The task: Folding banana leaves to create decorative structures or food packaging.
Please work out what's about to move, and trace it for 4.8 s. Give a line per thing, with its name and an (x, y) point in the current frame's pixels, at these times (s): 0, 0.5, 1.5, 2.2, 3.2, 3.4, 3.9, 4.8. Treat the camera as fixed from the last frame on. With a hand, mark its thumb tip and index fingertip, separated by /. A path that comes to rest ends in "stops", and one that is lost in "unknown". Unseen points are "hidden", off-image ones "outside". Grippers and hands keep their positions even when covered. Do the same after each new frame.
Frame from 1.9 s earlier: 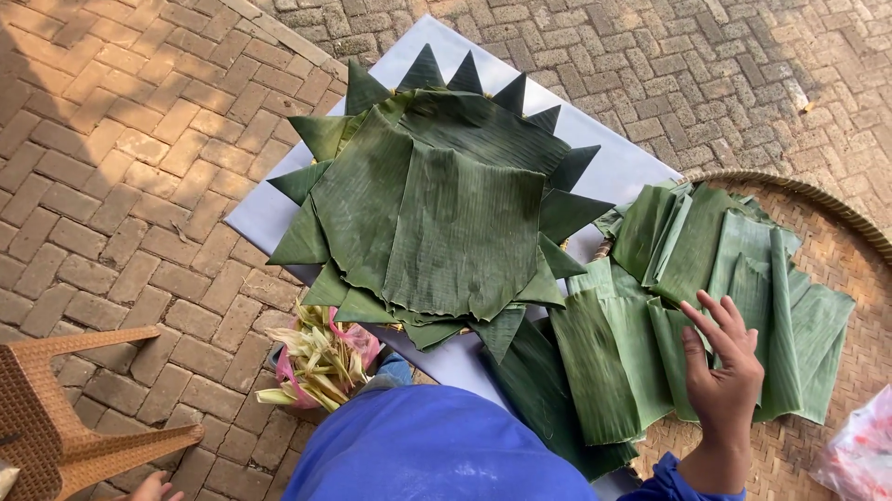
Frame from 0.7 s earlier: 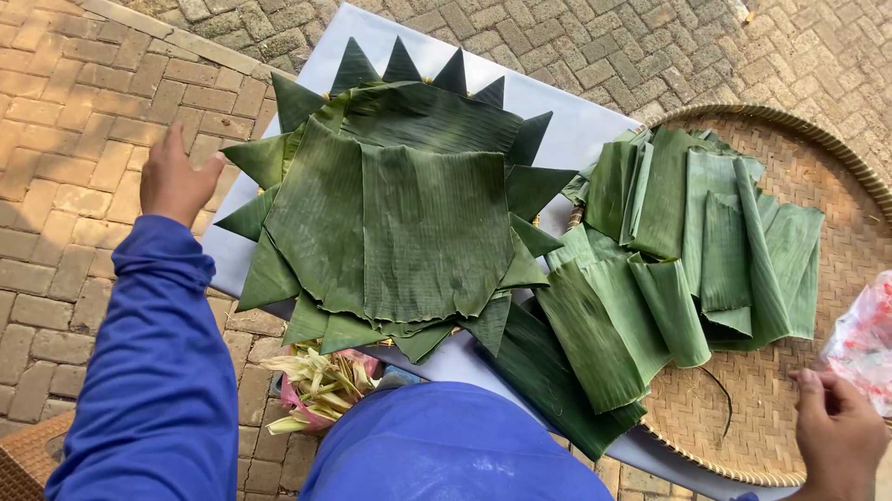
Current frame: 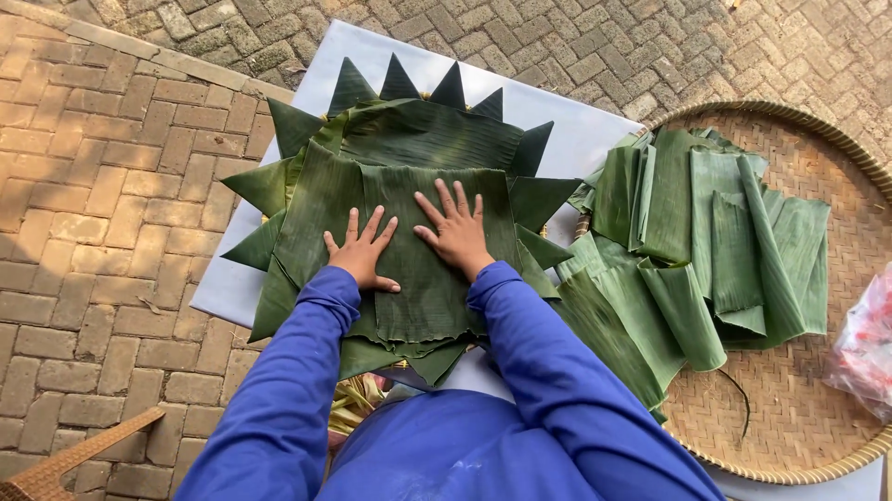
left hand: (397, 295)/(394, 221) (399, 294)/(400, 227) (397, 282)/(386, 228) (286, 241)/(267, 228) (393, 271)/(386, 196) (394, 273)/(386, 191) (396, 270)/(388, 186) (395, 268)/(388, 184)
right hand: (416, 230)/(418, 194) (458, 212)/(462, 184) (416, 251)/(414, 212) (420, 245)/(423, 206) (430, 267)/(411, 191) (408, 201)/(403, 168) (378, 127)/(387, 122) (392, 151)/(385, 125)

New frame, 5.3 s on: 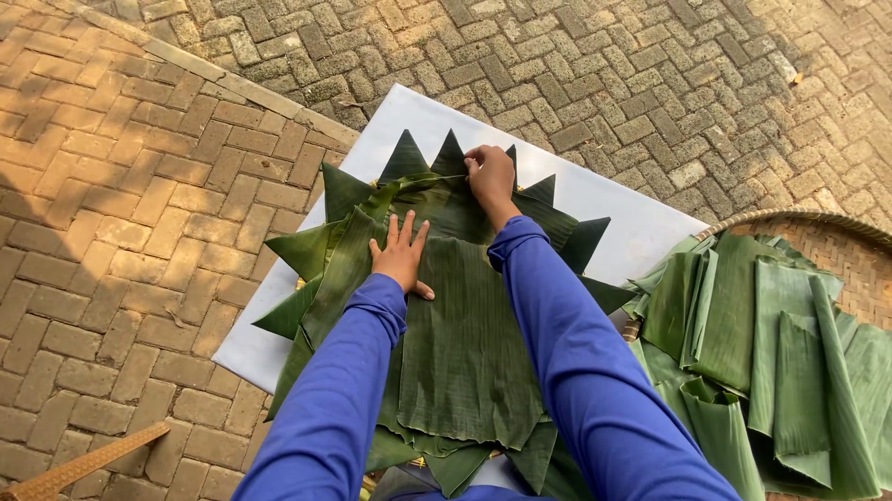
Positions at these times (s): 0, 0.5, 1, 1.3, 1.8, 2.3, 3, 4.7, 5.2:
rounded dark banana leaf liner: (481, 212) (480, 215) (480, 215) (480, 215) (480, 215) (480, 215) (468, 205) (507, 261) (507, 261)
left hand: (431, 300)/(426, 220) (428, 302)/(421, 219) (429, 305)/(417, 218) (426, 306)/(412, 227) (428, 296)/(428, 231) (452, 328)/(454, 273) (504, 310)/(501, 252) unknown
right hand: (466, 161)/(467, 156) (433, 152)/(441, 129) (398, 164)/(399, 136) (410, 226)/(406, 200) (433, 251)/(438, 214) (489, 255)/(494, 228) (539, 219)/(545, 214) (769, 360)/(756, 322) outside

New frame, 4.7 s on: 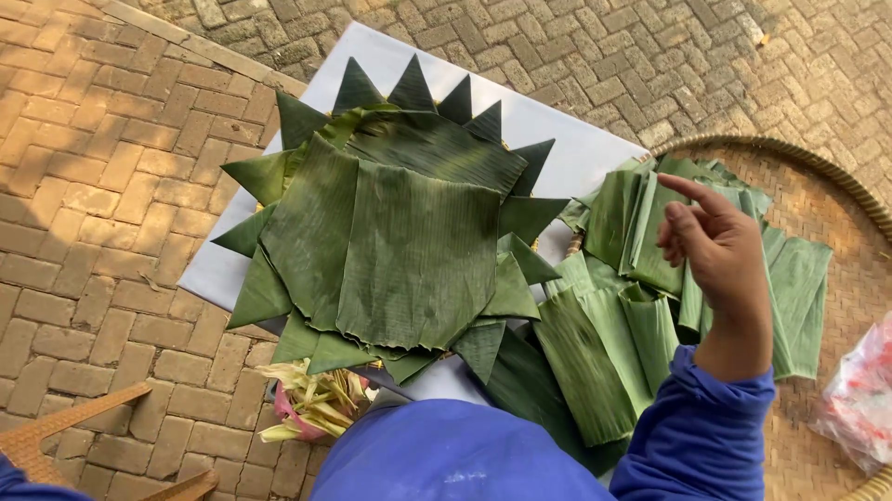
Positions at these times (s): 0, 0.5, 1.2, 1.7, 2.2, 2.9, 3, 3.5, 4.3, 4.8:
large dark green banana leaf: (537, 401) (537, 401) (572, 357) (680, 298) (818, 339) (631, 367) (816, 418) (861, 384) (649, 344) (641, 351)
right hand: (668, 210)/(660, 183) (653, 392)/(678, 361) (619, 402)/(622, 375) (785, 352)/(795, 334) (877, 451)/outside outside/(766, 498) outside outside (848, 455)/(880, 432) (678, 309)/(700, 275)

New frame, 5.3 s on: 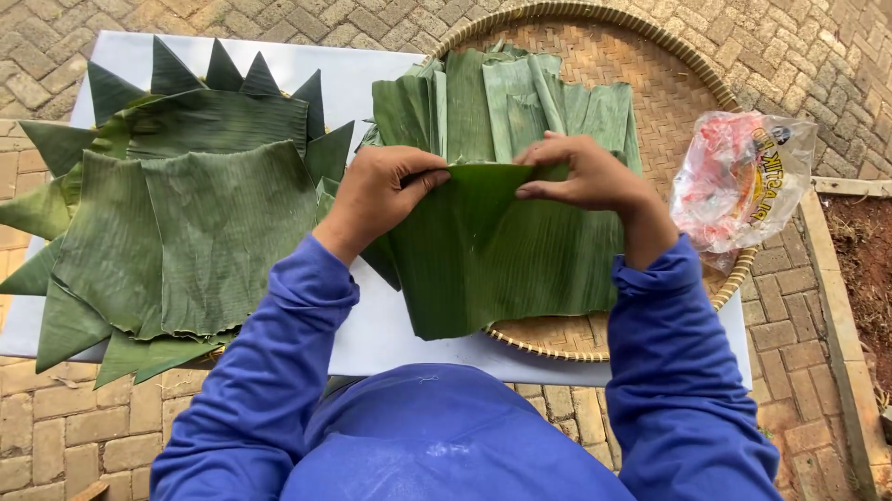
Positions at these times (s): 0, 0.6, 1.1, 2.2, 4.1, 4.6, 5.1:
large dark green banana leaf: (495, 248) (478, 253) (516, 229) (544, 220) (582, 154) (507, 168) (442, 180)
small torn banana leaf piece: hidden hidden hidden (376, 242) (444, 333) stops
left hand: (441, 176)/(440, 162) (446, 201)/(442, 173) (396, 220)/(385, 199) (363, 236)/(359, 227) (484, 263)/(485, 271) (467, 278)/(469, 277) (179, 158)/(276, 121)
right hand: (521, 193)/(526, 178) (481, 225)/(491, 185) (454, 228)/(457, 200) (422, 224)/(463, 201) outside/(701, 10) unknown

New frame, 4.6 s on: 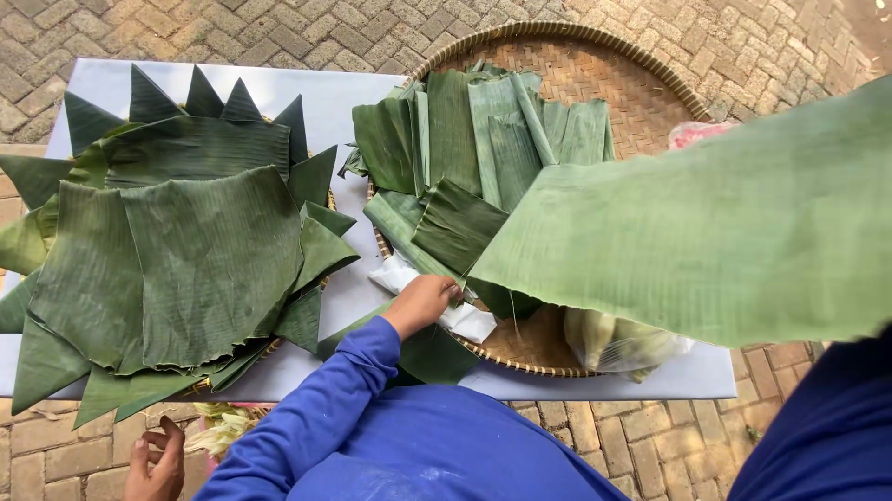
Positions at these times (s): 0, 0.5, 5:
large dark green banana leaf: (494, 185) (429, 199) (276, 192)
left hand: (455, 292)/(457, 291) (165, 189)/(262, 147) unknown

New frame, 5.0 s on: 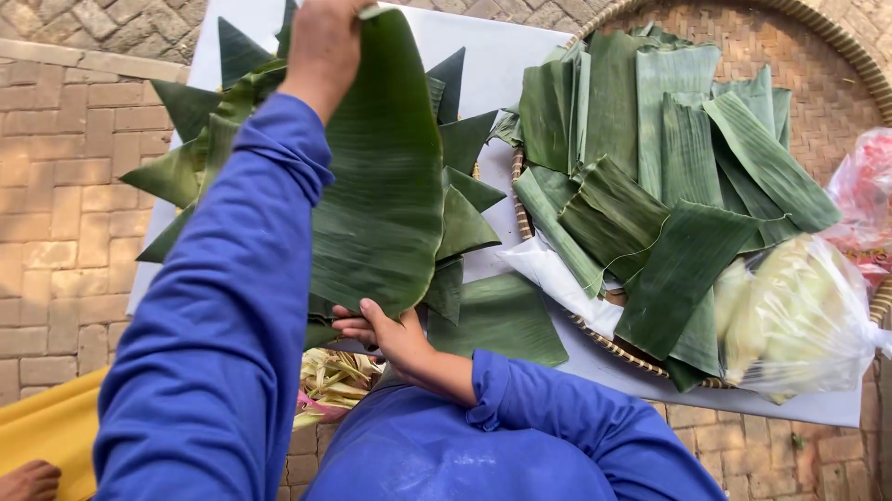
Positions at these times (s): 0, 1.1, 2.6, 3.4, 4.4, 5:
large dark green banana leaf: (376, 174) (382, 204) (362, 224) (363, 214) stops
right hand: (364, 298)/(355, 303) (399, 354)/(394, 367) (336, 304)/(325, 247) (356, 283)/(339, 237) (372, 213)/(363, 168) (413, 283)/(388, 262)

